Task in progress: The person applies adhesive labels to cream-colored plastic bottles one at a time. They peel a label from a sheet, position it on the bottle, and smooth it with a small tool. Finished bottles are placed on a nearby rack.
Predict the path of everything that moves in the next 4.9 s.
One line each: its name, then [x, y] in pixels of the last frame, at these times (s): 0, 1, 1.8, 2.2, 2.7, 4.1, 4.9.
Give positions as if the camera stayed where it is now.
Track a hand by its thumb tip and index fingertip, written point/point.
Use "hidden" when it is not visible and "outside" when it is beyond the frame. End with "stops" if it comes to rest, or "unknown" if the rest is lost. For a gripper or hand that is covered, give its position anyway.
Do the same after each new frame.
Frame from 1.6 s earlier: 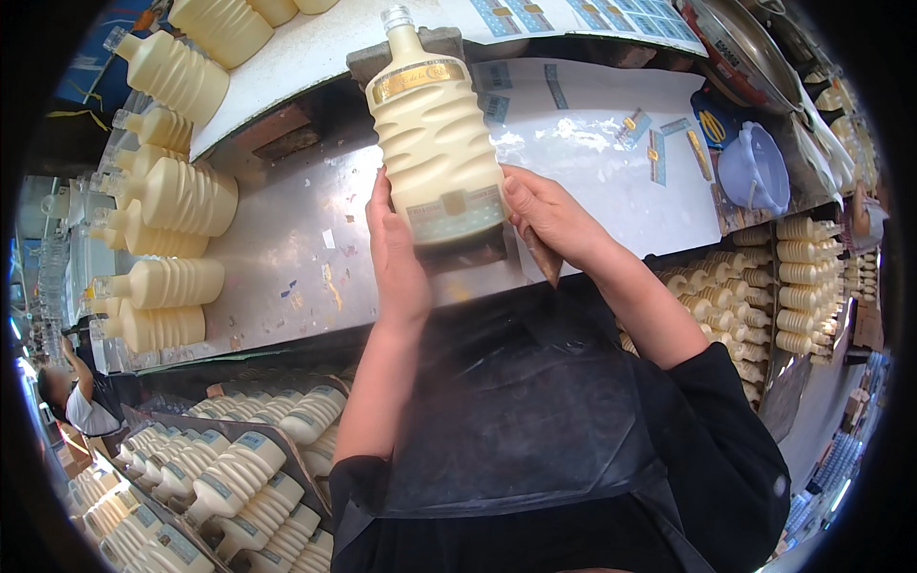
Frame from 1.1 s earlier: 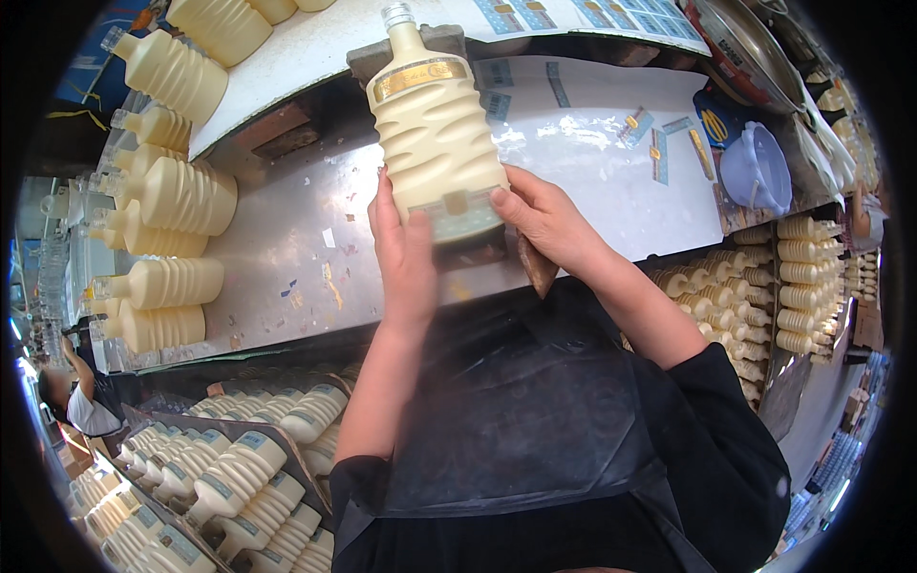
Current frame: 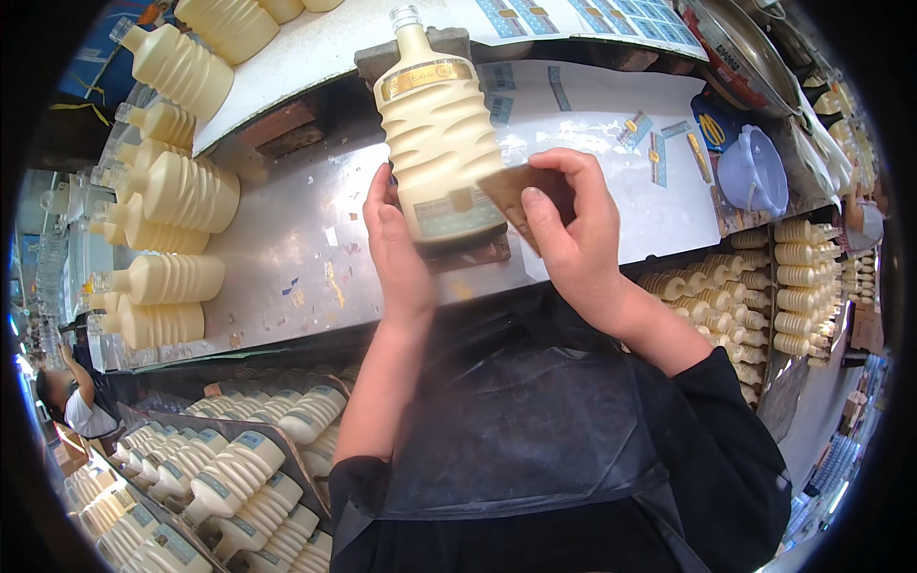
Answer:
brown flat scraper: [521, 201] [524, 251] [526, 258] [523, 248] [520, 253] [523, 245] [529, 258]
left hand: [380, 201]/[387, 167] [413, 204]/[390, 166] [403, 200]/[392, 167] [415, 198]/[388, 165] [470, 210]/[382, 163] [469, 203]/[380, 165] [408, 207]/[386, 177]
right hand: [533, 195]/[534, 161] [492, 184]/[481, 182] [496, 190]/[488, 167] [497, 183]/[487, 162] [492, 195]/[487, 162] [480, 190]/[480, 181] [494, 192]/[482, 173]

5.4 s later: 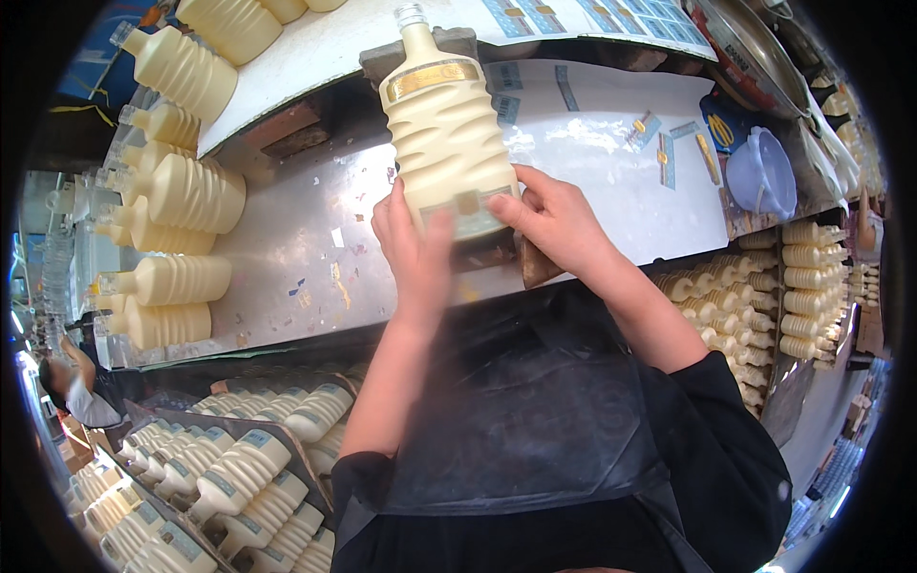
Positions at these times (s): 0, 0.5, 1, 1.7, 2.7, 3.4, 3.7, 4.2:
brown flat scraper: [537, 264] [536, 261] [529, 197] [506, 223] hidden [530, 227] [535, 224] [522, 259]
left hand: [449, 211]/[401, 177] [423, 207]/[404, 172] [410, 210]/[403, 179] [460, 230]/[406, 181] [469, 227]/[425, 178] [456, 232]/[401, 183] [408, 209]/[392, 180] [421, 201]/[394, 175]
right hand: [490, 203]/[501, 180] [498, 192]/[513, 163] [525, 192]/[532, 161] [531, 230]/[523, 218] [488, 287]/[477, 277] [532, 212]/[539, 189] [547, 206]/[547, 191] [485, 196]/[481, 196]

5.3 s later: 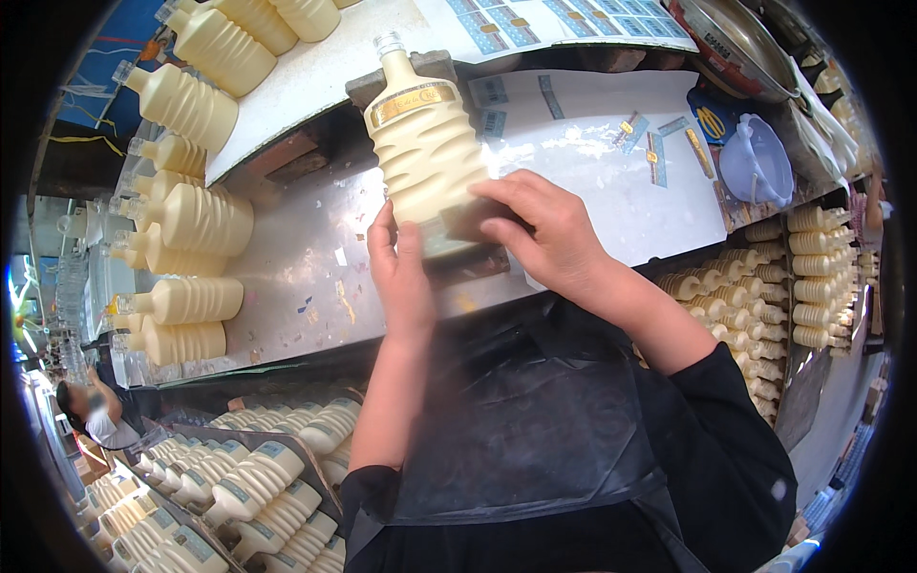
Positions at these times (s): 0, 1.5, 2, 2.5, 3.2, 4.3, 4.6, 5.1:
brown flat scraper: [480, 219] [523, 229] [519, 234] [541, 231] [631, 141] [576, 192] [592, 253] [603, 277]
narrow blue label strip: [550, 96] [550, 96] [550, 96] [550, 96] [550, 96] [550, 94] [566, 146] [583, 220]
left hand: [399, 222]/[394, 195] [459, 249]/[401, 207] [452, 247]/[404, 203] [463, 229]/[404, 179] [460, 252]/[428, 194] [445, 224]/[379, 178] [449, 232]/[381, 184] [443, 228]/[401, 184]
right hand: [499, 212]/[486, 178] [525, 210]/[532, 193] [519, 218]/[523, 205] [505, 164]/[482, 170] [631, 92]/[626, 88] [576, 144]/[563, 119] [593, 232]/[575, 176] [582, 287]/[582, 246]

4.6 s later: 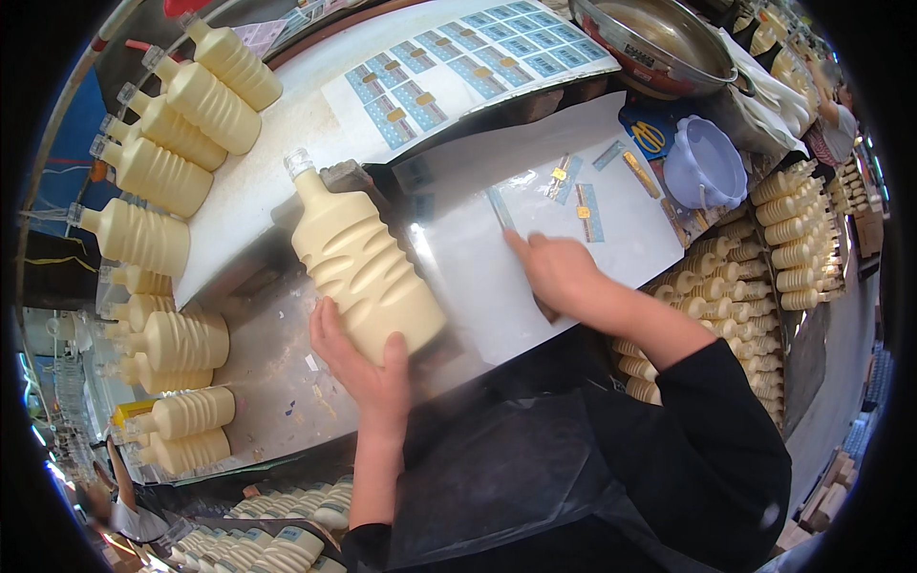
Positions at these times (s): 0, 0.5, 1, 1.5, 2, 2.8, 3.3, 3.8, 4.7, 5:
brown flat scraper: [547, 307] [561, 331] [576, 358] [500, 342] [426, 274] [416, 260] [421, 252] [423, 252] [430, 260] [429, 259]
narrow blue label strip: [500, 211] [528, 283] [544, 305] [455, 277] [336, 241] [329, 233] [339, 229] stops
left hand: [397, 334]/[327, 300] [390, 333]/[342, 302] [463, 336]/[454, 313] [417, 294]/[414, 285] [303, 258]/[312, 262] [292, 249]/[298, 254] [299, 244]/[303, 238] [310, 231]/[312, 229] [302, 239]/[316, 226] [301, 240]/[317, 226]
right hand: [545, 286]/[517, 235] [544, 342]/[535, 304] [549, 313]/[543, 311] [453, 291]/[427, 256] [357, 218]/[369, 229] [350, 205]/[370, 213] [362, 202]/[380, 208] [367, 201]/[380, 208] [363, 207]/[374, 201] [363, 205]/[372, 200]

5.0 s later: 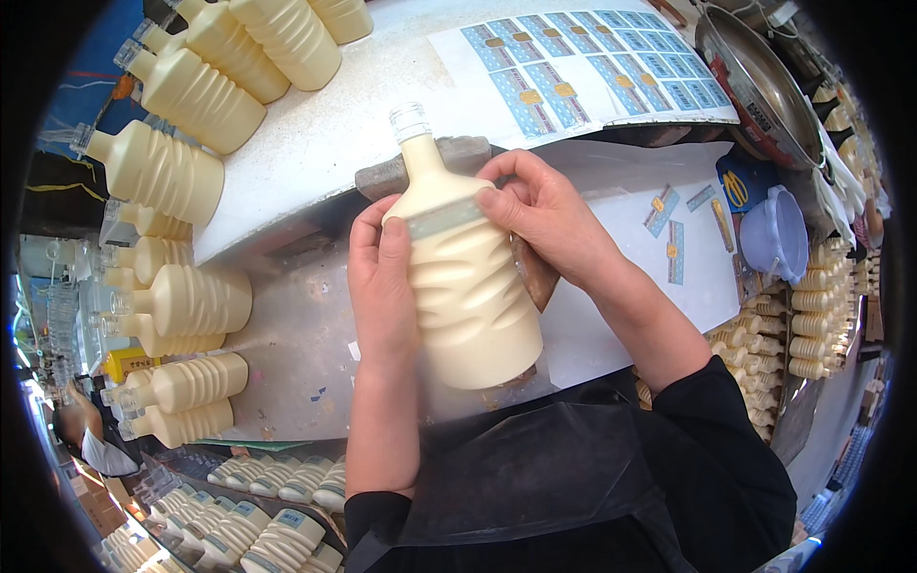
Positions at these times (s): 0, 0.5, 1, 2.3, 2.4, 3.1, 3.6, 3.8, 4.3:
brown flat scraper: [537, 274] [521, 279] [545, 256] [562, 298] [562, 298] [567, 298] [548, 314] [542, 289] [525, 284]
narrow blue label strip: [443, 218] [442, 219] [442, 219] [466, 220] [466, 220] [476, 221] [443, 224] stops
left hand: [383, 216]/[401, 200] [419, 207]/[409, 196] [373, 224]/[399, 203] [467, 263]/[419, 212] [467, 263]/[419, 212] [477, 264]/[418, 214] [434, 258]/[422, 209] [395, 235]/[392, 204] [422, 213]/[406, 198]
right hand: [475, 193]/[478, 187] [452, 210]/[487, 191] [502, 180]/[481, 181] [529, 227]/[503, 191] [528, 227]/[502, 192] [532, 227]/[509, 194] [521, 227]/[498, 192] [496, 204]/[483, 184] [457, 209]/[484, 193]

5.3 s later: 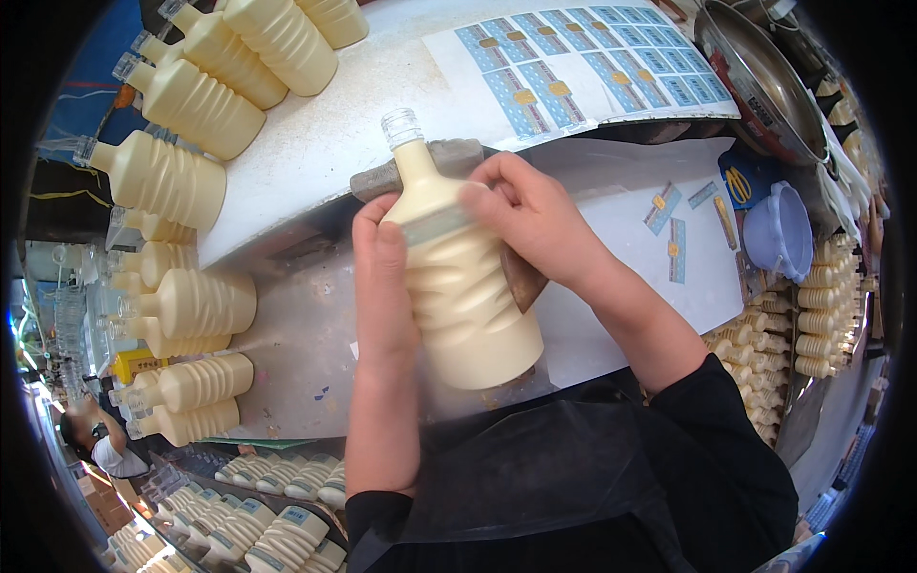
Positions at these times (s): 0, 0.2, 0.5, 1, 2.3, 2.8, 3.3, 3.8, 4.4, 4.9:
brown flat scraper: [523, 279] [516, 284] [518, 284] [543, 277] [522, 284] [544, 286] [539, 324] [540, 270] [534, 276] [401, 166]
left hand: [383, 215]/[398, 198] [437, 212]/[406, 196] [438, 212]/[406, 194] [385, 234]/[383, 201] [380, 228]/[395, 211] [402, 252]/[377, 215] [444, 276]/[392, 222] [376, 224]/[391, 204] [373, 218]/[402, 204] [383, 208]/[397, 202]
right hand: [457, 198]/[476, 198] [446, 211]/[481, 195] [447, 214]/[481, 196] [504, 197]/[480, 184] [462, 201]/[470, 191] [504, 195]/[477, 187] [514, 235]/[489, 197] [483, 193]/[478, 182] [476, 189]/[473, 190] [415, 171]/[415, 118]

